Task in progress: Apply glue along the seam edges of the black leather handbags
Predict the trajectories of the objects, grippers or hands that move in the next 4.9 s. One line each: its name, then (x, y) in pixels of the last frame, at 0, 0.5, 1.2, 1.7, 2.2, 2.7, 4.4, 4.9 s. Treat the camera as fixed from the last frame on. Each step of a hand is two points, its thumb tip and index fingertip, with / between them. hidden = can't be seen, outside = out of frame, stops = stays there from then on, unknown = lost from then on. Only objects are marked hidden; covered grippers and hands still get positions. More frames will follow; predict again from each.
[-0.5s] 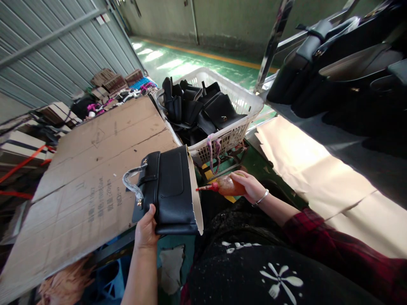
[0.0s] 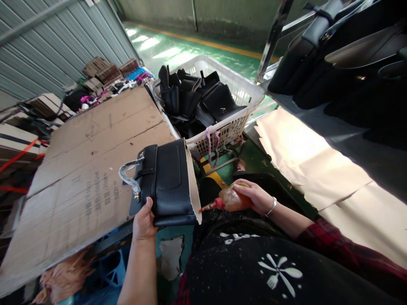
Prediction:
glue squeeze bottle with red nozzle: (231, 199) (232, 187) (233, 188) (232, 197) (235, 198) (233, 193) (215, 197) (217, 195)
left hand: (151, 196)/(154, 188) (153, 196)/(154, 188) (154, 196)/(156, 188) (153, 195)/(154, 187) (154, 195)/(154, 187) (155, 196)/(155, 188) (154, 197)/(164, 195) (119, 191)/(120, 190)
right hand: (233, 186)/(233, 188) (235, 176)/(237, 177) (237, 177)/(237, 178) (235, 186)/(235, 186) (238, 188)/(237, 187) (238, 183)/(238, 183) (218, 183)/(209, 173) (218, 181)/(208, 173)

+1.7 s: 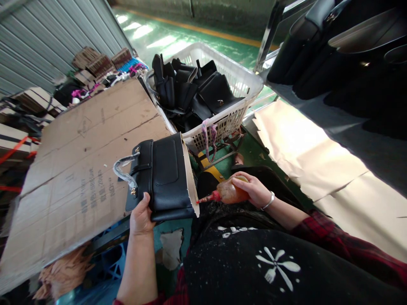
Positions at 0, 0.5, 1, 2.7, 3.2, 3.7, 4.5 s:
black leather handbag: (160, 177) (161, 177) (161, 178) (155, 176) (157, 180) (132, 156) (149, 180)
glue squeeze bottle with red nozzle: (229, 191) (232, 192) (230, 187) (211, 192) (213, 190) (222, 182) (236, 175)
left hand: (149, 191)/(150, 183) (150, 191)/(150, 183) (151, 192)/(151, 184) (150, 194)/(160, 191) (113, 188)/(114, 188) (63, 164)/(69, 155) (105, 212)/(117, 203)
right hand: (232, 180)/(232, 180) (235, 182)/(234, 181) (235, 177)/(235, 177) (214, 177)/(205, 168) (214, 176)/(204, 168) (226, 168)/(211, 168) (246, 162)/(238, 163)

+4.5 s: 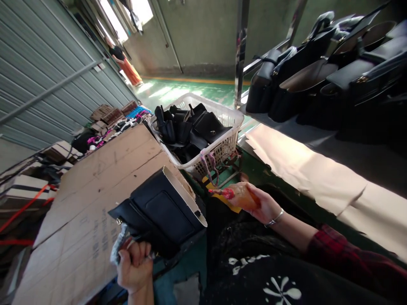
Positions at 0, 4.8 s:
glue squeeze bottle with red nozzle: (239, 197) (218, 184)
right hand: (245, 183)/(238, 185) (218, 174)/(219, 177)

